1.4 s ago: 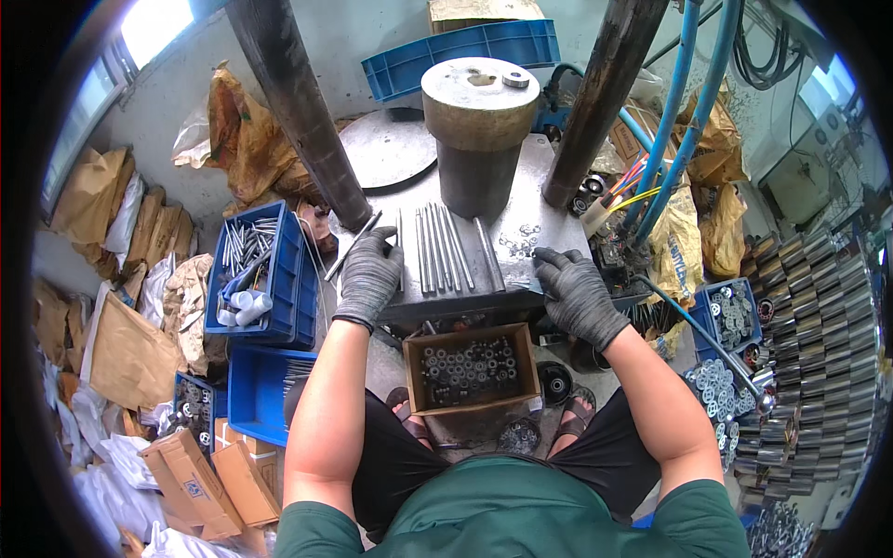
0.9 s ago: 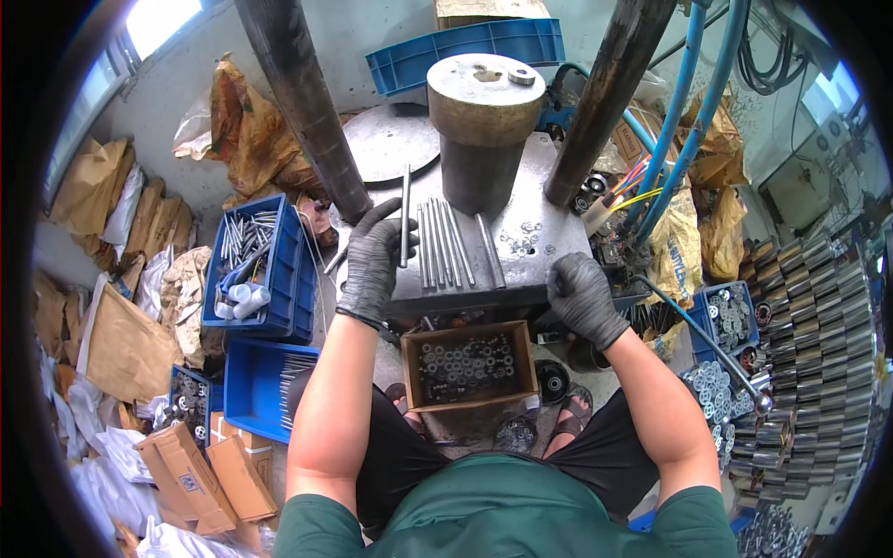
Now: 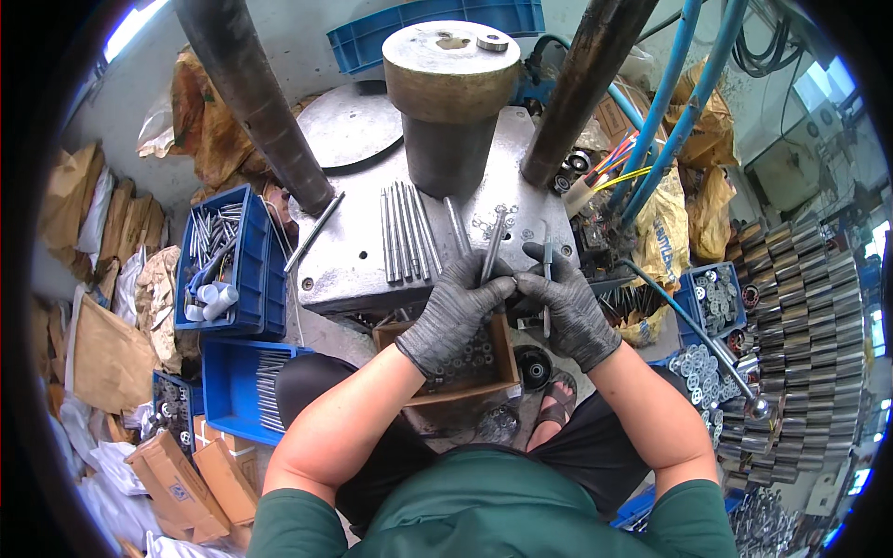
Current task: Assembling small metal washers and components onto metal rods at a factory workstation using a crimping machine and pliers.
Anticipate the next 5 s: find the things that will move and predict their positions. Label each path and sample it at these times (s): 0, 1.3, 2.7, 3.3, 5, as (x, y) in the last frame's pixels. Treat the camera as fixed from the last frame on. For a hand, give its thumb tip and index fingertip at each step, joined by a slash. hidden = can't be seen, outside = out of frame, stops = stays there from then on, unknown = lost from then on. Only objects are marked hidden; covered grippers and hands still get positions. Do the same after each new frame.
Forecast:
metal circlip pliers: (547, 279) (523, 284) (543, 300) (528, 308) (533, 228)
steel rod: (493, 251) (445, 244) (503, 276) (503, 272) (452, 211)
left hand: (511, 280)/(507, 277) (470, 263)/(468, 265) (474, 282)/(492, 267) (462, 292)/(493, 264) (447, 255)/(453, 218)
right hand: (525, 283)/(524, 252) (548, 289)/(530, 268) (554, 325)/(528, 288) (536, 325)/(518, 290) (538, 235)/(542, 225)

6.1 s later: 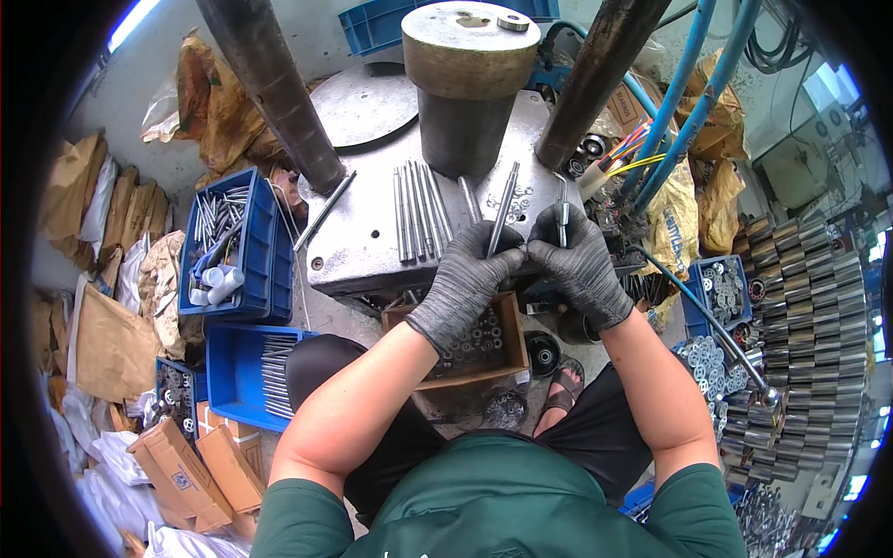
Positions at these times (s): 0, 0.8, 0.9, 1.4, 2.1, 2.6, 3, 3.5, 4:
metal circlip pliers: (564, 218) (538, 234) (536, 238) (574, 189) (531, 258) (530, 259) (554, 257) (584, 236) (587, 260)
steel rod: (501, 218) (484, 211) (472, 207) (470, 212) (455, 217) (455, 218) (470, 205) (501, 227) (510, 251)
left hand: (520, 251)/(516, 241) (504, 246)/(498, 236) (496, 240)/(490, 231) (490, 235)/(490, 240) (476, 235)/(477, 239) (478, 236)/(475, 239) (476, 229)/(484, 220) (483, 247)/(490, 226) (486, 264)/(500, 241)
right hand: (531, 247)/(537, 230) (531, 255)/(534, 238) (531, 249)/(533, 233) (554, 213)/(561, 188) (554, 267)/(543, 243) (554, 272)/(536, 245) (566, 270)/(550, 238) (583, 261)/(584, 223) (596, 285)/(580, 250)

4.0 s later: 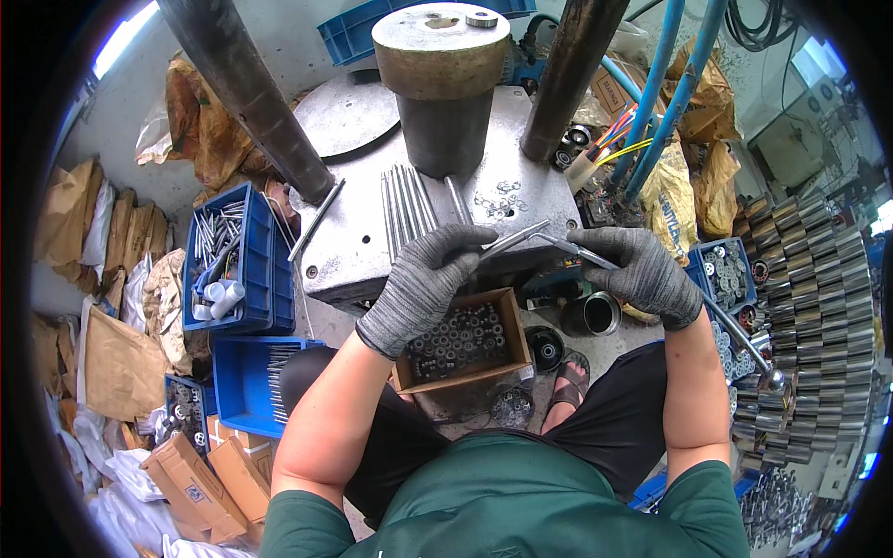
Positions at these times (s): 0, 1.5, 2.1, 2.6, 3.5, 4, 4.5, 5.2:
metal circlip pliers: (579, 251) (554, 284) (559, 267) (589, 217) (536, 243) (551, 238) (574, 208) (524, 237)
steel rod: (500, 247) (512, 276) (483, 264) (336, 205) (328, 219) stops
steel rod: (386, 219) (386, 219) (386, 219) (386, 219) (371, 212) (360, 197) (451, 225) (453, 217)
left hand: (477, 261)/(489, 237) (490, 266)/(504, 274) (461, 244)/(487, 251) (339, 231)/(341, 200) (374, 224)/(365, 199) (358, 204)/(355, 184) (466, 238)/(469, 224) (480, 240)/(480, 229)
right hand: (589, 276)/(571, 241) (573, 301)/(549, 270) (576, 301)/(536, 269) (573, 254)/(570, 230) (547, 248)/(538, 220) (543, 241)/(551, 237) (537, 228)/(547, 221) (521, 241)/(522, 228)

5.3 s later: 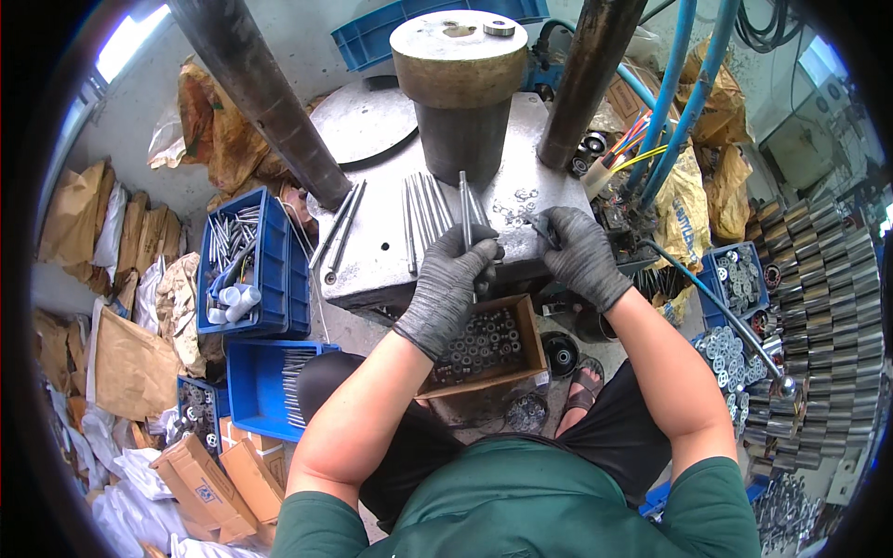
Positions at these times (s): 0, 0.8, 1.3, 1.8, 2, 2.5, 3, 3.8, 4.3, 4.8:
metal circlip pliers: (541, 229) (527, 264) (525, 261) (575, 231) (580, 238) (553, 277) (553, 278) (541, 285) (560, 240) (552, 265)
steel rod: (466, 230) (451, 243) (451, 239) (490, 232) (500, 238) (515, 263) (521, 253) (501, 249) (473, 198) (453, 203)
left hand: (492, 245)/(492, 238) (474, 244)/(473, 247) (478, 249)/(476, 248) (475, 252)/(481, 239) (485, 259)/(486, 243) (491, 262)/(500, 257) (496, 260)/(511, 249) (469, 259)/(499, 235) (453, 237)/(462, 197) (449, 243)/(461, 205)
right hand: (546, 236)/(549, 226) (560, 280)/(536, 245) (559, 273)/(535, 245) (581, 252)/(575, 217) (583, 259)/(575, 226) (568, 299)/(549, 270) (561, 302)/(538, 269) (548, 315)/(529, 281) (572, 254)/(565, 233) (556, 263)/(555, 252)

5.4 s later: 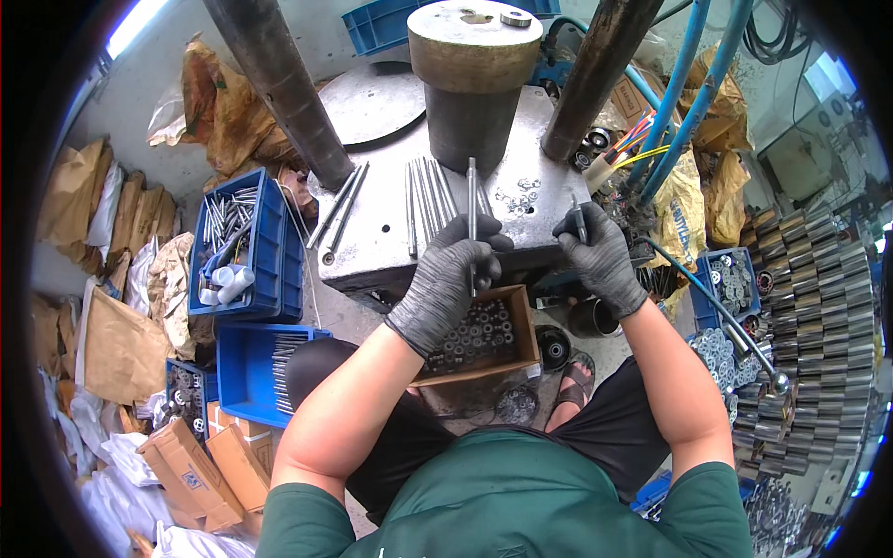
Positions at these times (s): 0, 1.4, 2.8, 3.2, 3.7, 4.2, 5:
metal circlip pliers: (580, 223) (542, 251) (584, 252) (561, 274) (563, 276) (564, 278) (588, 192)
steel rod: (472, 223) (461, 220) (519, 241) (531, 261) (533, 262) (523, 260) (377, 194)
left hand: (486, 248)/(495, 226) (479, 234)/(479, 235) (487, 252)/(499, 226) (504, 258)/(515, 249) (505, 257)/(516, 256) (497, 247)/(512, 255) (374, 218)/(377, 195)
right hand: (564, 239)/(566, 226) (564, 261)/(552, 234) (587, 270)/(576, 239) (572, 293)/(556, 265) (571, 289)/(555, 264) (584, 312)/(553, 287) (580, 223)/(573, 193)

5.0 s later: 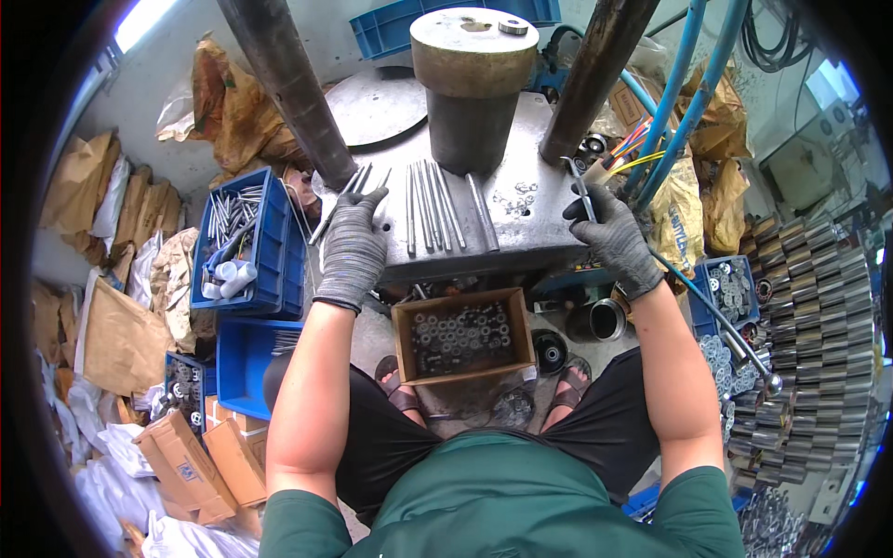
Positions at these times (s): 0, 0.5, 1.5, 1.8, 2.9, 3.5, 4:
metal circlip pliers: (583, 195) (541, 204) (583, 190) (591, 187) (546, 249) (531, 252) (531, 254)
steel rod: (378, 193) (357, 207) stops
steel rod: (410, 211) (410, 211) (400, 184) (424, 187) (484, 218) (454, 216) (459, 214)
left hand: (376, 217)/(379, 195) (402, 217)/(393, 199) (400, 197)/(406, 173) (430, 211)/(439, 186) (503, 242)/(501, 240) (474, 229)/(479, 235) (477, 235)/(478, 236)
right hand: (575, 225)/(569, 196) (553, 218)/(540, 187) (566, 204)/(574, 201) (567, 201)/(573, 194) (531, 262)/(531, 224) (560, 268)/(541, 234) (559, 269)/(538, 239)

